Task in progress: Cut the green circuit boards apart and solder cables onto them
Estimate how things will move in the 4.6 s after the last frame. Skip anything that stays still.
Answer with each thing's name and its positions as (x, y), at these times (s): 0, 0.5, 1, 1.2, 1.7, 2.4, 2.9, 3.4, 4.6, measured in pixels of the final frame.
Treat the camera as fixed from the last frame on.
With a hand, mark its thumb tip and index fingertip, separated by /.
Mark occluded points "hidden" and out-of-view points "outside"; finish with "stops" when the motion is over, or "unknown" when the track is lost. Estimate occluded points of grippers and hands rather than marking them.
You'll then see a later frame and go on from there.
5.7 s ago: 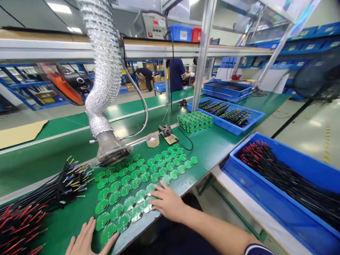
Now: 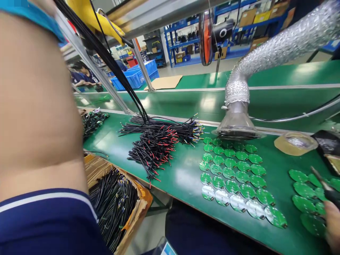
soldering iron: hidden hidden outside outside (306, 230) (266, 245) (254, 245) (246, 243) (239, 249)
bunch of black cables: hidden hidden (164, 135) (178, 149) stops

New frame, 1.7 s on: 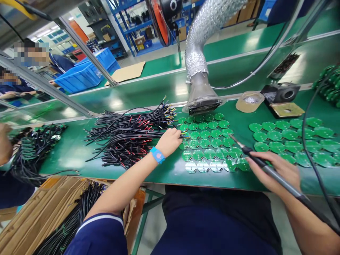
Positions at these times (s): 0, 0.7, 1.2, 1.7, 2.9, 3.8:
soldering iron: (264, 166) (239, 191) (231, 195) (225, 196) (220, 204) (232, 173)
left hand: (182, 141)/(178, 143) (189, 170)/(188, 172) stops
right hand: (248, 158)/(251, 153) (222, 182)/(227, 181) (214, 186)/(216, 184) (211, 187)/(211, 185) (204, 188)/(204, 188) (218, 170)/(220, 170)

